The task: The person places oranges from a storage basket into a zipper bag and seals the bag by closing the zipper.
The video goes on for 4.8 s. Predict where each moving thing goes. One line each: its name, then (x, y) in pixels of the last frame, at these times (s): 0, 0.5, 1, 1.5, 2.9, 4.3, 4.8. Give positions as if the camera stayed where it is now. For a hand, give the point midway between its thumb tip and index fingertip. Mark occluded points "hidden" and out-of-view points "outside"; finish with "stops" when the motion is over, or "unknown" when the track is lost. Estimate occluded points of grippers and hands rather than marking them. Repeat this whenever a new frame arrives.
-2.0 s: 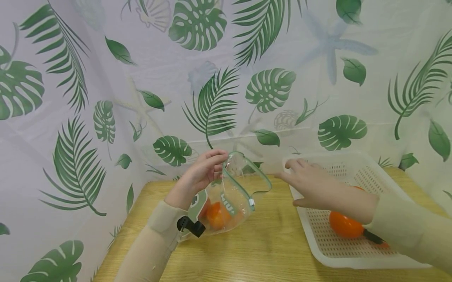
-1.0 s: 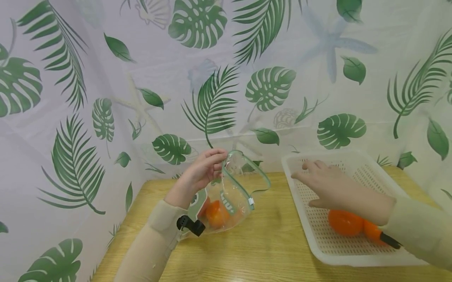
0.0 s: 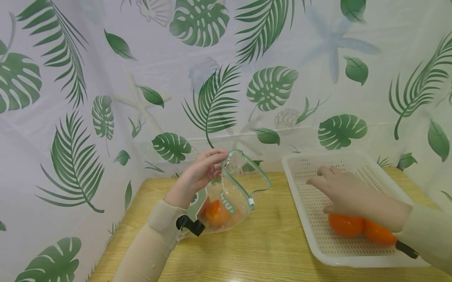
orange: (346, 222) (346, 222) (346, 222) (346, 222) (344, 223) (342, 218) (340, 214)
right hand: (314, 193) (321, 197) (326, 203) (330, 207) (334, 215) (335, 213) (333, 210)

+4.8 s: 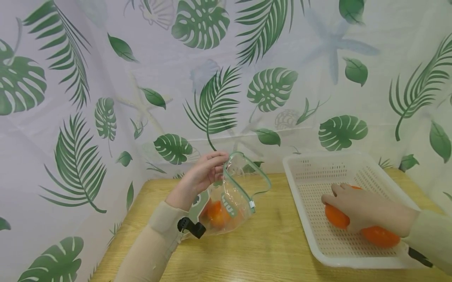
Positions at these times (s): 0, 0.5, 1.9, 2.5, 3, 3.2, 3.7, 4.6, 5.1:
orange: (340, 215) (339, 212) (333, 202) (326, 198) (319, 195) (315, 195) (309, 193) (296, 190) (289, 188)
right hand: (334, 211) (331, 209) (326, 201) (320, 197) (313, 194) (311, 193) (304, 191) (293, 188) (288, 184)

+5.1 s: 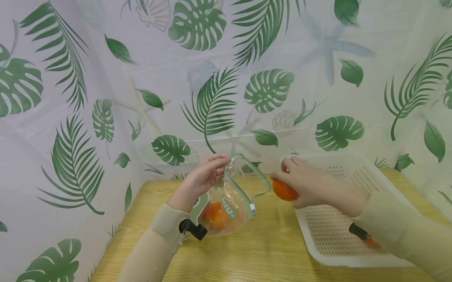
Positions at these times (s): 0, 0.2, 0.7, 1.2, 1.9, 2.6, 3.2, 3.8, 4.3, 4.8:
orange: (286, 188) (285, 187) (280, 182) (274, 179) (265, 181) (259, 185) (233, 210) (233, 207) (238, 207) (239, 207)
left hand: (236, 158) (236, 158) (235, 158) (235, 158) (236, 158) (235, 156) (231, 152) (228, 149) stops
right hand: (285, 184) (283, 183) (279, 179) (274, 177) (266, 180) (262, 183) (264, 182) (272, 180) (284, 180) (294, 182)

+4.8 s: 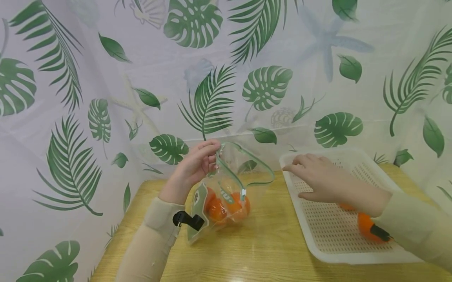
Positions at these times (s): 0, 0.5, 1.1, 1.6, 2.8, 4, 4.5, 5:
orange: (238, 206) (234, 205) (224, 206) stops
orange: (348, 204) (348, 204) (348, 204) (348, 204) (348, 204) (348, 204) (348, 204) (339, 195)
right hand: (293, 180) (300, 180) (306, 184) (312, 184) (322, 188) (336, 190) stops

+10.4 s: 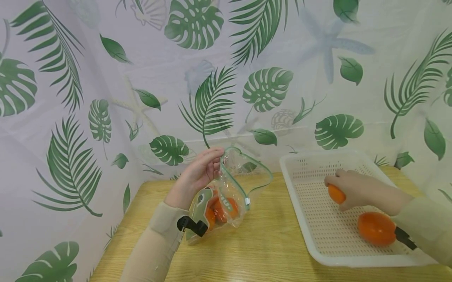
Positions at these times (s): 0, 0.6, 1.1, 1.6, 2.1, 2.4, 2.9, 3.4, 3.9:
orange: (341, 192) (337, 191) (332, 190) (327, 191) (323, 191) (321, 192) (316, 190) (308, 187) (301, 185)
right hand: (329, 195) (326, 194) (321, 194) (318, 195) (314, 194) (313, 195) (309, 193) (302, 190) (296, 189)

